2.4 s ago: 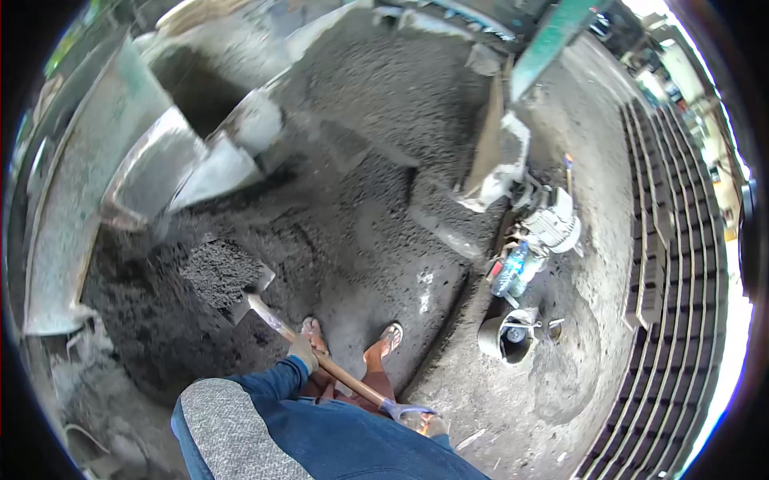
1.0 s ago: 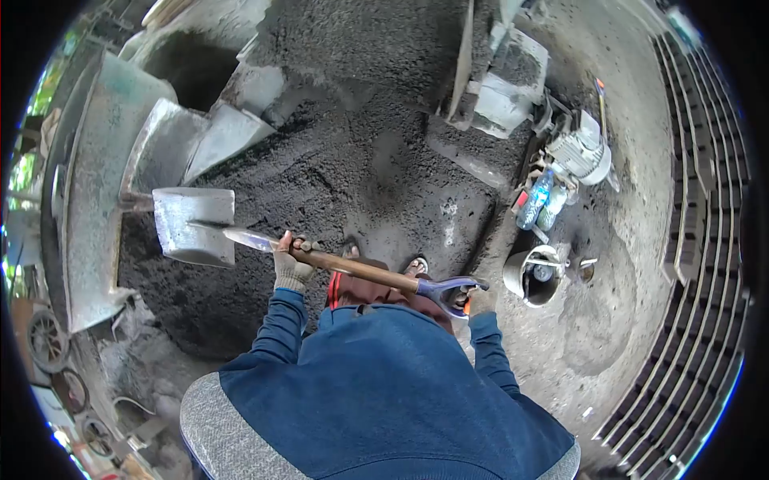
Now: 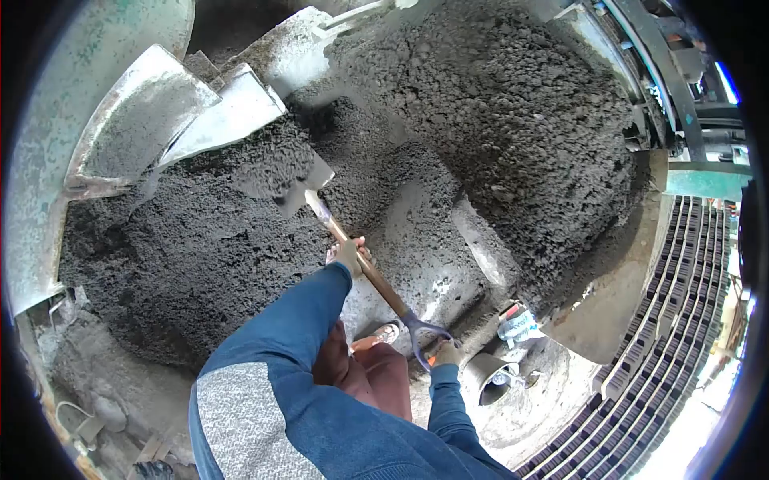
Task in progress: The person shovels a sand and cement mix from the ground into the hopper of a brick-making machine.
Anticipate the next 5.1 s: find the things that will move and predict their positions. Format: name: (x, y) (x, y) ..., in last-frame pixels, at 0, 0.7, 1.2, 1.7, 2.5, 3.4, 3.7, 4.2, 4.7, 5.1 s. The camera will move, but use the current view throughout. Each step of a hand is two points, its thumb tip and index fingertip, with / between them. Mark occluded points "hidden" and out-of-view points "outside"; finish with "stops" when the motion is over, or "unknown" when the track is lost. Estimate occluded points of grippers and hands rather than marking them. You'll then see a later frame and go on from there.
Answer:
wooden shovel with purple and orange grip: (339, 234) (371, 336) outside (509, 386) (368, 388) (418, 282) (373, 295) (355, 261) (404, 241) (390, 284)
left hand: (362, 238)/(360, 242) (413, 361)/(409, 370) (650, 402)/(627, 430) (585, 330)/(562, 345) (361, 373)/(358, 379) (415, 291)/(408, 297) (370, 318)/(364, 320) (328, 289)/(310, 291) (370, 267)/(357, 266) (375, 285)/(367, 294)
right hand: (444, 341)/(444, 340) (437, 427)/(434, 428) outside (422, 442)/(434, 439) (444, 428)/(454, 418) (401, 409)/(401, 408) (334, 386)/(333, 381) (257, 313)/(265, 309) (355, 278)/(356, 274) (342, 348)/(340, 345)

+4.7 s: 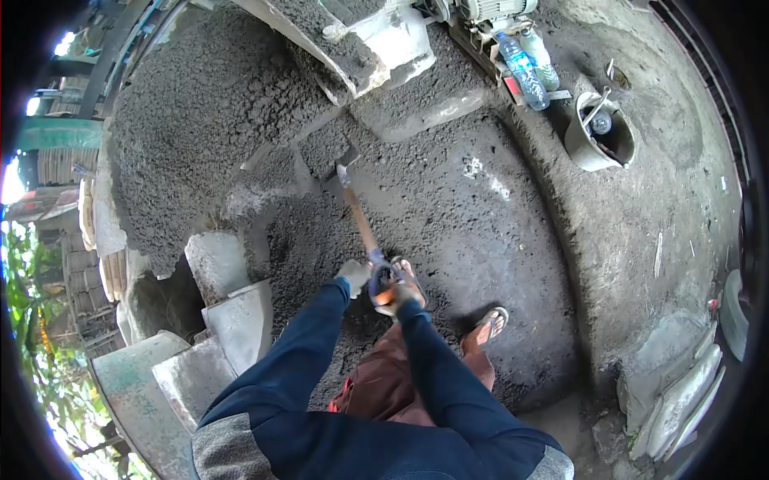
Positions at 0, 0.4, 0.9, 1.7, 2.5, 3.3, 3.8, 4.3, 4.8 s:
wooden shovel with purple and orange grip: (358, 220) (396, 248) (470, 328) (422, 256) (336, 352) (424, 373) (451, 416) (390, 378) outside
left hand: (371, 264)/(368, 276) (399, 262)/(411, 273) (503, 339)/(504, 337) (408, 249)/(403, 250) (272, 452)/(310, 418) (474, 457)/(491, 431) (500, 478)/(514, 452) (317, 454)/(397, 463) (222, 450)/(291, 427)
right hand: (387, 280)/(384, 277) (443, 330)/(441, 330) (552, 420)/(556, 419) (604, 404)/(601, 404) (544, 394)/(557, 370) (549, 406)/(552, 400) (551, 474)/(556, 465) (585, 431)/(580, 431) outside

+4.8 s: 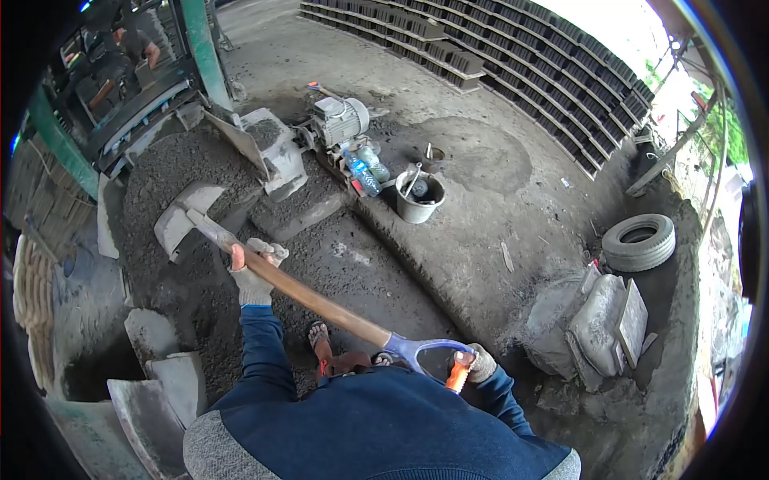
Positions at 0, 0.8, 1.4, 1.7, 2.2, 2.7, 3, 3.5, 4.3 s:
wooden shovel with purple and orange grip: (294, 289) (308, 307) (301, 308) (298, 308) (300, 307) (302, 304) (299, 302) (286, 267) (211, 188)
left hand: (231, 247)/(256, 250) (228, 251)/(251, 255) (230, 253)/(257, 253) (233, 252)/(255, 261) (237, 252)/(254, 260) (240, 251)/(258, 257) (240, 250)/(259, 256) (255, 229)/(261, 240) (190, 157)/(191, 164)
right hand: (457, 356)/(451, 366) (451, 370)/(448, 377) (447, 375)/(444, 382) (445, 377)/(441, 384) (446, 376)/(441, 381) (447, 372)/(442, 378) (448, 368)/(443, 377) (462, 327)/(457, 335) (302, 217)/(298, 226)

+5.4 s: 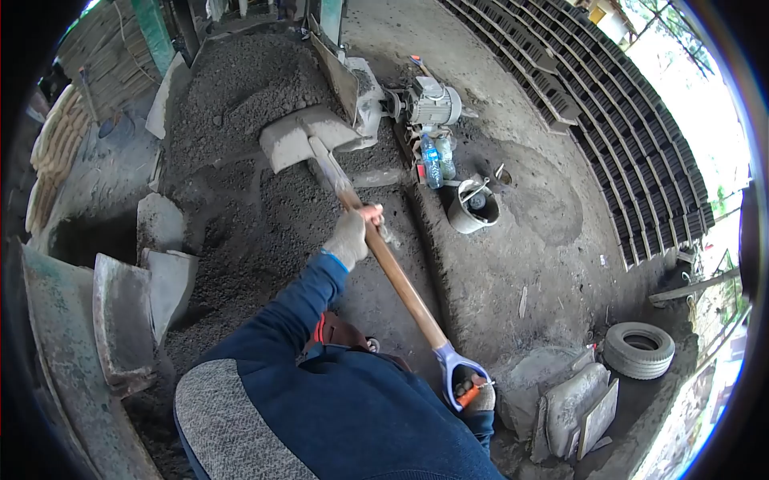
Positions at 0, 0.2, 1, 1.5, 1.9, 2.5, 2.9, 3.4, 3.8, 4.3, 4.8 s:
wooden shovel with purple and orange grip: (375, 242) (370, 240) (365, 249) (345, 206) (306, 125) (412, 177) (332, 63) (303, 84) (295, 187) (320, 300) (336, 266)
left hand: (380, 207)/(374, 216) (369, 198)/(364, 204) (358, 200)/(355, 211) (320, 155)/(346, 175) (284, 71)/(298, 86) (352, 135)/(393, 150) (262, 117)/(325, 101) (262, 70)/(265, 76) (313, 167)/(316, 167) (263, 318)/(269, 325) (333, 256)/(339, 259)
right hand: (474, 378)/(470, 381) (468, 373)/(461, 377) (454, 377)/(451, 382) (428, 345)/(426, 346) (372, 209)/(365, 225) (673, 295)/(675, 286) unknown

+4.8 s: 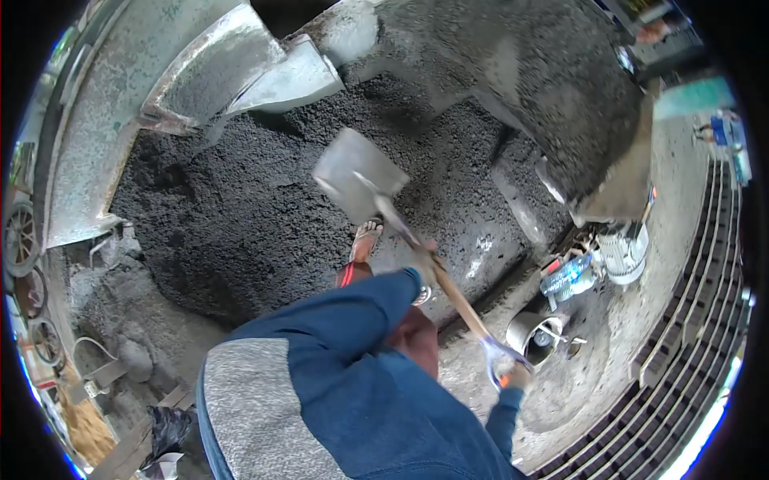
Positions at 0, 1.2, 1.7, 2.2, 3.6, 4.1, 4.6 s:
wooden shovel with purple and orange grip: (418, 251) (365, 214) (381, 195) (477, 278) (548, 190) (594, 190) (413, 234)
left hand: (427, 245)/(426, 253) (391, 223)/(390, 232) (413, 193)/(409, 202) (488, 264)/(488, 271) (576, 237)/(561, 238) (605, 248)/(590, 252) (435, 239)/(433, 247)
right hand: (506, 371)/(509, 369) (439, 359)/(441, 360) (466, 330)/(467, 328) (551, 392)/(551, 389) (482, 389)/(481, 387) (467, 373)/(479, 376) (472, 354)/(475, 351)

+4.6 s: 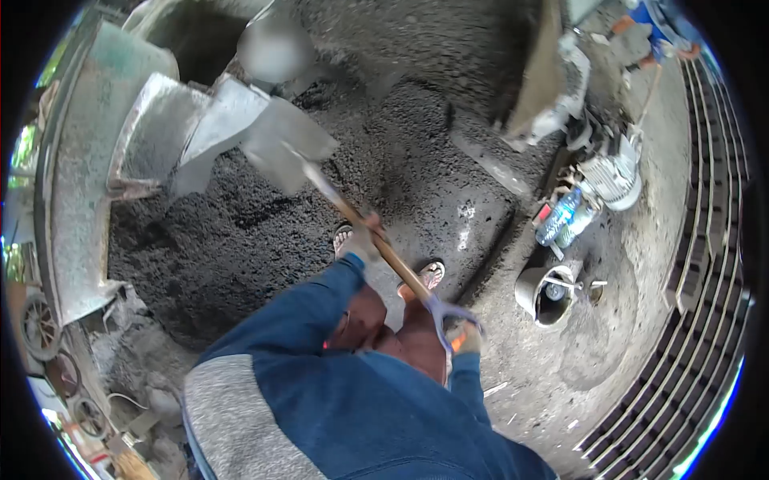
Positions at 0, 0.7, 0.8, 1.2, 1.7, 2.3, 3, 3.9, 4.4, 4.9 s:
wooden shovel with purple and orange grip: (357, 220) (327, 206) (324, 215) (314, 269) (420, 140) (413, 110) (342, 335) (302, 300) (349, 229) (318, 109)
left hand: (379, 218)/(379, 226) (339, 201)/(342, 204) (338, 213)/(342, 215) (331, 266)/(333, 271) (449, 161)/(443, 184) (438, 144)/(434, 169) (304, 311)/(314, 320) (308, 297)/(316, 299) (89, 243)/(93, 242) (44, 159)/(44, 174)
right hand: (462, 327)/(466, 324) (426, 258)/(427, 256) (426, 275)/(426, 273) (425, 348)/(424, 349) (479, 365)/(479, 363) (440, 315)/(446, 307) (459, 351)/(447, 334) (386, 340)/(392, 324) (396, 302)/(398, 302) (329, 143)/(326, 148)

